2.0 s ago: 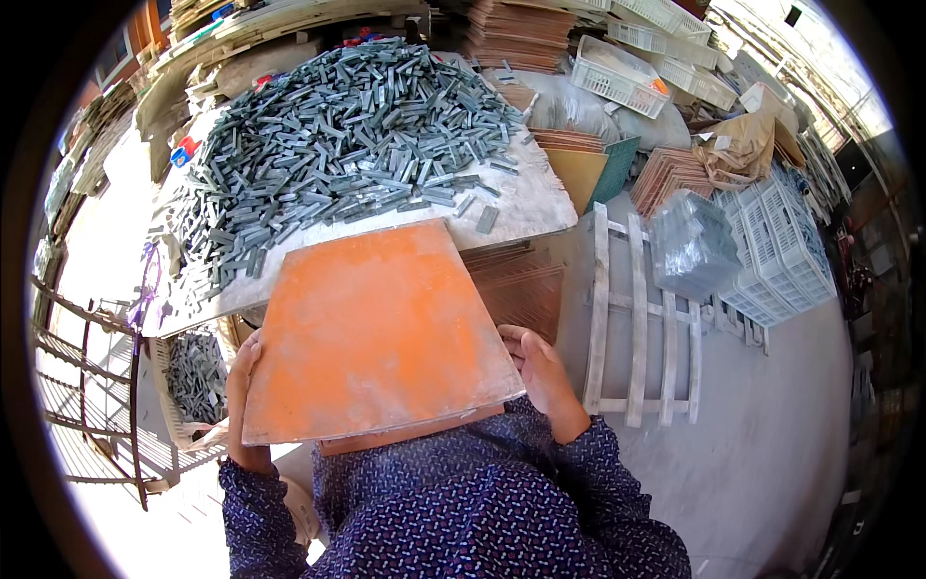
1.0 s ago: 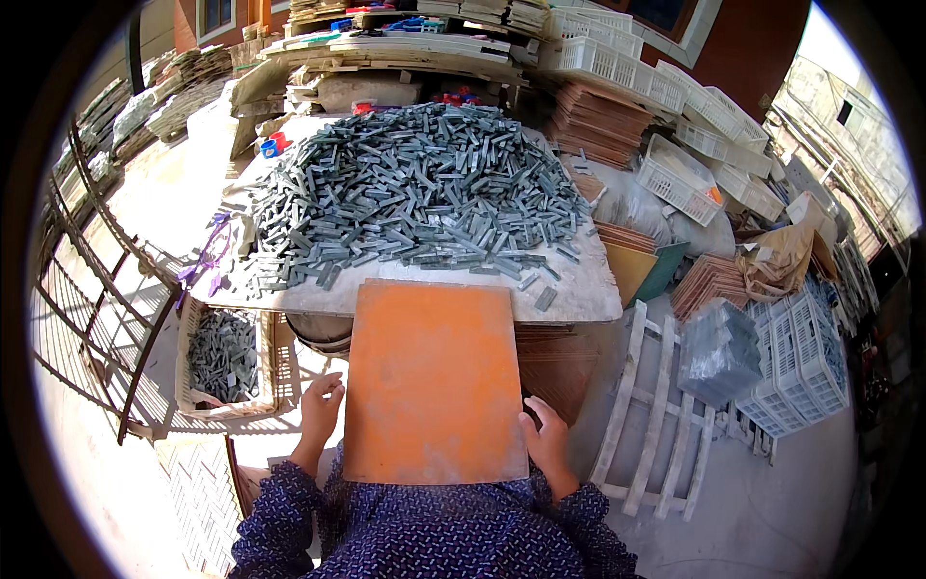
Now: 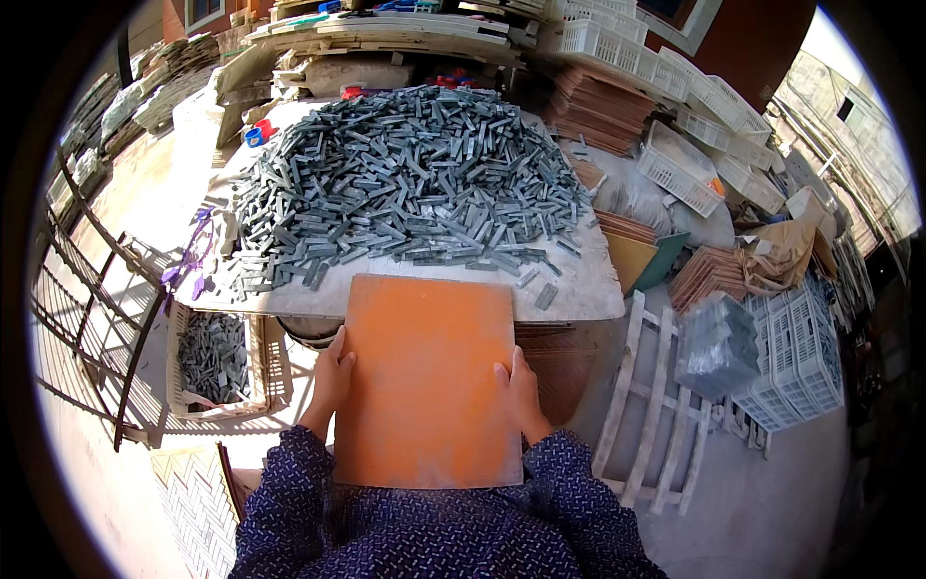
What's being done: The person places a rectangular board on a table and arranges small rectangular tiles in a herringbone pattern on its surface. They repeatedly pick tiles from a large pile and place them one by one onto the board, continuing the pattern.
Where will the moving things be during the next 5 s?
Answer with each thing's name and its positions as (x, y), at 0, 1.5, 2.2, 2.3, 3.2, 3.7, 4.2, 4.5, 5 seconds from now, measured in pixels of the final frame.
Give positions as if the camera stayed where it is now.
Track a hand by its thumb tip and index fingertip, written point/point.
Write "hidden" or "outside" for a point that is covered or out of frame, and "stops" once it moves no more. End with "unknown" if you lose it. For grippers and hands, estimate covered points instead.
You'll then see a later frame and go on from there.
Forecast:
orange herringbone mold board: hidden hidden hidden hidden (425, 330) (423, 362) (419, 362) (424, 358) (405, 331)
left hand: (352, 356)/(340, 326) (358, 338)/(371, 339) (363, 332)/(375, 333) (362, 339)/(374, 339) (317, 315)/(333, 299) (346, 363)/(357, 343) (343, 408)/(318, 364) (354, 431)/(330, 386) (221, 391)/(255, 301)
right hand: (496, 367)/(516, 346) (470, 314)/(481, 295) (505, 333)/(493, 343) (503, 338)/(490, 347) (521, 317)/(510, 297) (496, 351)/(486, 333) (479, 403)/(494, 365) (500, 414)/(525, 379) (627, 390)/(587, 306)

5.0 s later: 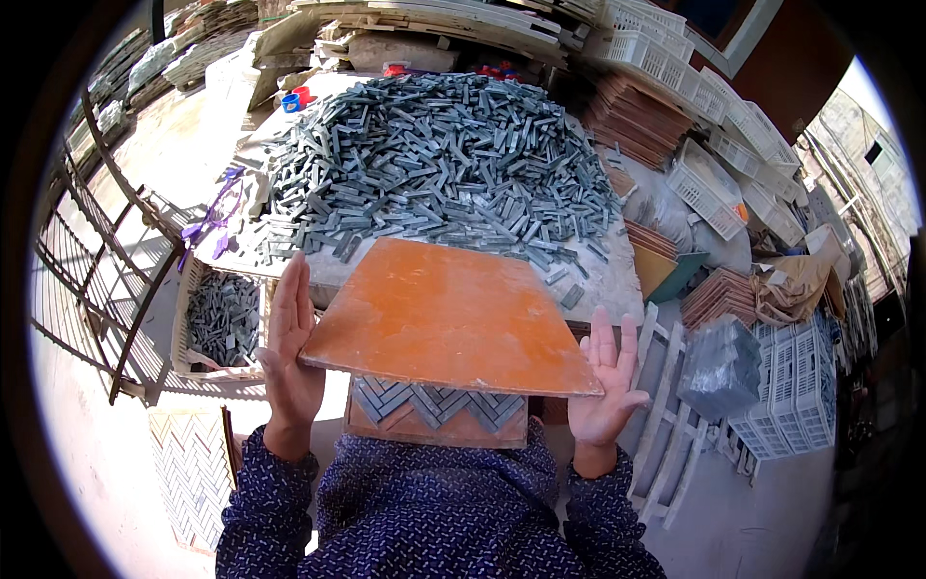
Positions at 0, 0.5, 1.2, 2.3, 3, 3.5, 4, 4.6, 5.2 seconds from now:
orange herringbone mold board: (451, 311) (489, 159) (471, 173) (470, 182) stops
small gray rectangular tile: hidden hidden hidden hidden hidden hidden hidden (436, 271) (419, 367)
left hand: (251, 353)/(293, 260) (403, 219)/(393, 191) (413, 230)/(397, 192) (421, 420)/(409, 362) (401, 405)/(375, 353) (366, 388)/(342, 346) (358, 383)/(336, 345) (408, 434)/(397, 390) (341, 421)/(337, 399)
right hand: (656, 396)/(623, 311) (523, 247)/(546, 240) (517, 249)/(543, 232) (448, 397)/(463, 342) (405, 348)/(421, 290) (404, 354)/(414, 292) (399, 324)/(416, 271) (435, 280)/(429, 268) (435, 362)/(431, 356)

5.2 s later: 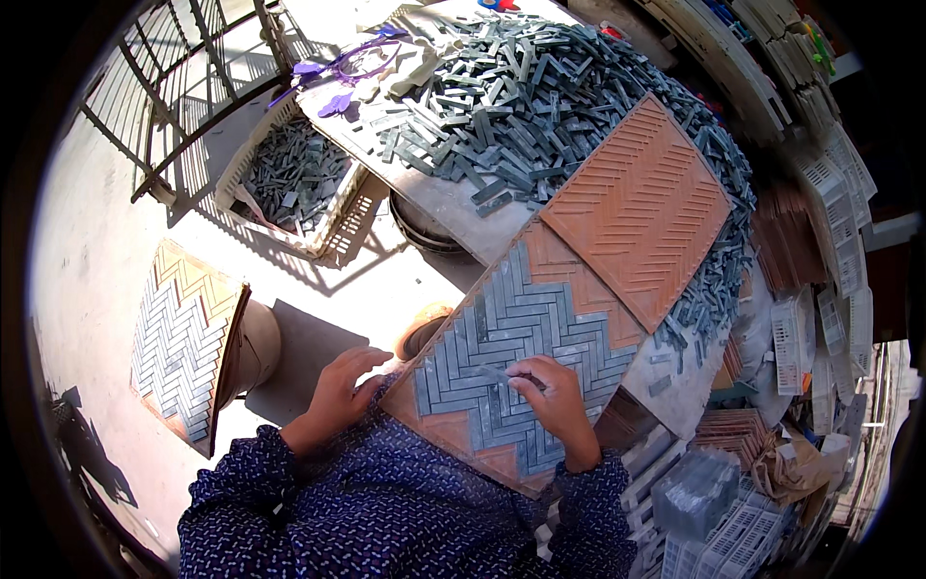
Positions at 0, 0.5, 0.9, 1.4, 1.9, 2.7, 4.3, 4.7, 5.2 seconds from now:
small gray rectangular tile: (495, 375) (455, 418) (439, 415) hidden hidden hidden hidden hidden hidden
small gray rectangular tile: hidden hidden hidden (582, 314) (584, 311) (532, 446) (634, 374) (542, 471) (536, 473)
left hand: (379, 381)/(387, 356) (393, 401)/(404, 382) (404, 425)/(419, 417) (412, 430)/(436, 417) (418, 425)/(436, 414) (426, 422)/(436, 414) (447, 453)/(466, 450) stops
right hand: (515, 381)/(514, 372) (457, 425)/(456, 412) (447, 431)/(444, 421) (599, 321)/(606, 313) (573, 315)/(592, 306) (550, 452)/(548, 447) (638, 375)/(641, 372) (559, 467)/(559, 462) (525, 470)/(537, 467)

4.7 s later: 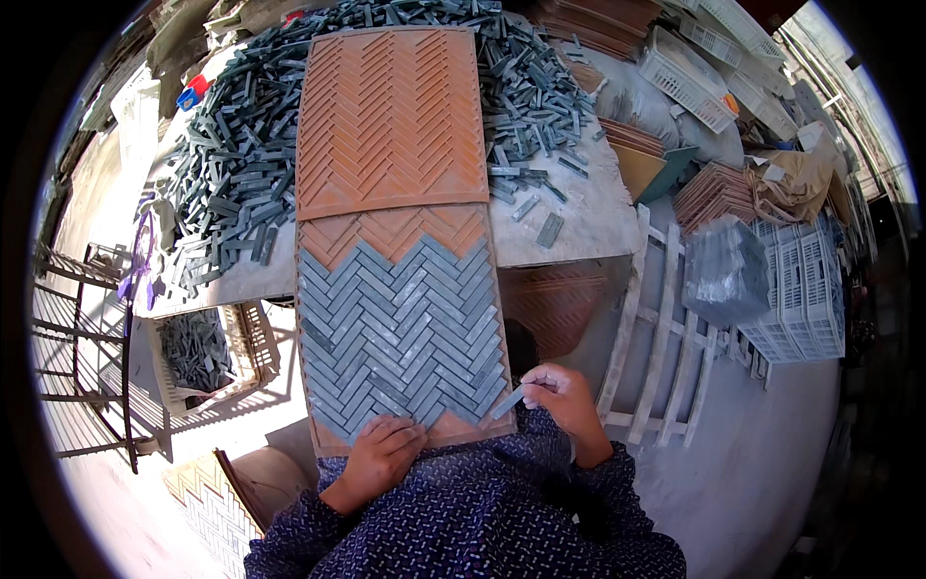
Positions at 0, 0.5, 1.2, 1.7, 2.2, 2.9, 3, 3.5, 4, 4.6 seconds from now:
small gray rectangular tile: (508, 402) (505, 407) (456, 410) hidden hidden hidden hidden hidden hidden hidden
small gray rectangular tile: hidden hidden hidden (396, 384) (415, 388) (393, 392) (392, 398) (400, 392) (400, 392) hidden
left hand: (415, 450)/(424, 436) (415, 448)/(423, 435) (396, 430)/(387, 383) (358, 412)/(342, 372) stops
right hand: (524, 385)/(522, 379) (497, 411)/(505, 400) (445, 393)/(442, 384) (400, 379)/(390, 372) (413, 381)/(410, 366) (390, 381)/(391, 369) (387, 383)/(386, 370) (407, 384)/(389, 369) (401, 379)/(403, 373) (338, 335)/(318, 311)

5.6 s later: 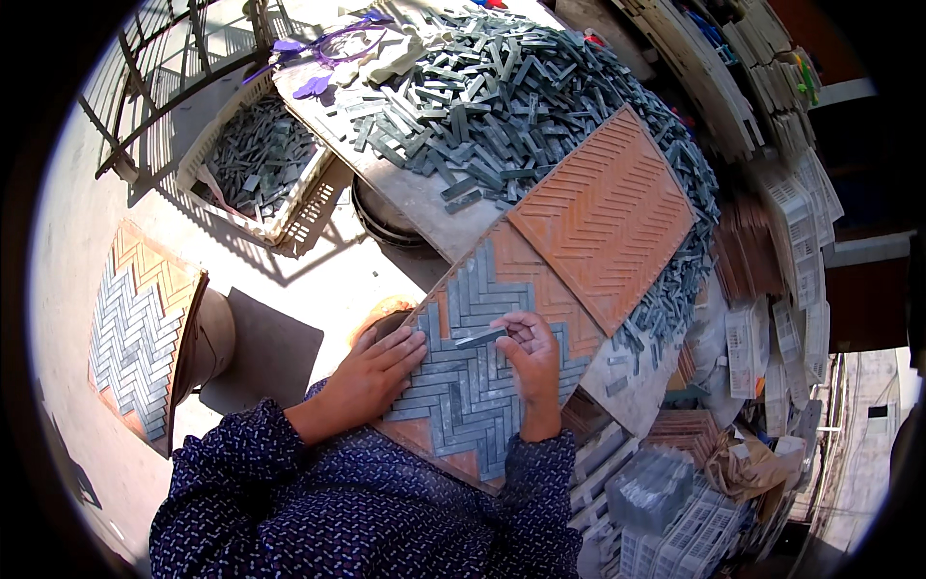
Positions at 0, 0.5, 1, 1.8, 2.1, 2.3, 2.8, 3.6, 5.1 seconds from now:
small dark gray rectangular tile: (480, 339) (457, 315) (446, 316) (459, 317) (446, 314) (446, 314) hidden hidden hidden
right hand: (498, 338)/(504, 316) (467, 298)/(467, 290) (448, 311)/(446, 288) (462, 321)/(463, 307) (455, 353)/(454, 343) (451, 343)/(448, 333) (455, 321)/(456, 314) (541, 439)/(537, 433) (527, 421)/(506, 403)

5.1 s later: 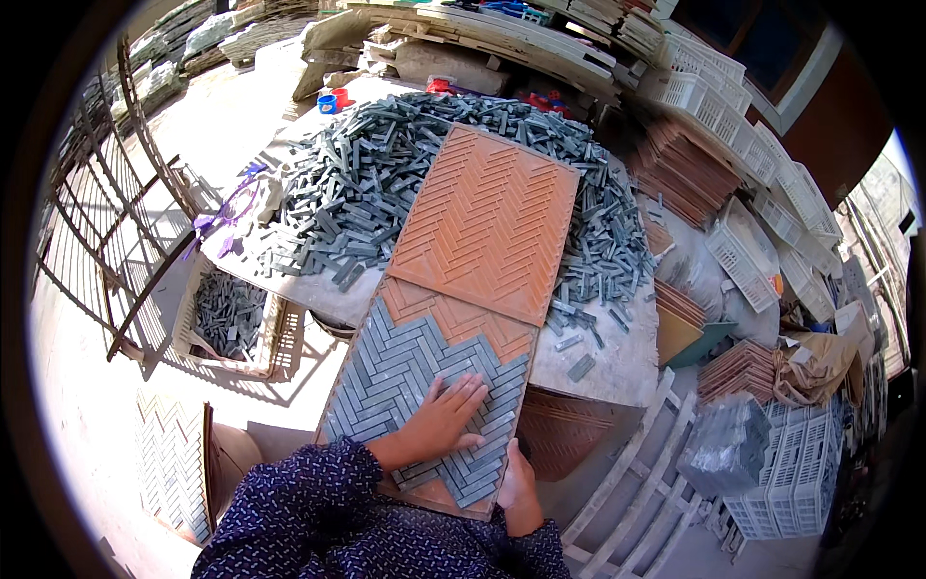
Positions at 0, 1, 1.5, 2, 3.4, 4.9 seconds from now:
orange herringbone mold board: (430, 394) (335, 383) (307, 387) (298, 402) (301, 415) (279, 425)
left hand: (478, 443)/(482, 390) (230, 421)/(254, 414) (247, 444)/(261, 438) (241, 428)/(267, 430) (257, 449)/(286, 446) (217, 466)/(241, 452)
right hand: (513, 440)/(490, 432) (456, 445)/(443, 450) (448, 399)/(441, 402) (473, 400)/(471, 419) (474, 409)/(469, 406) (450, 385)/(428, 385)

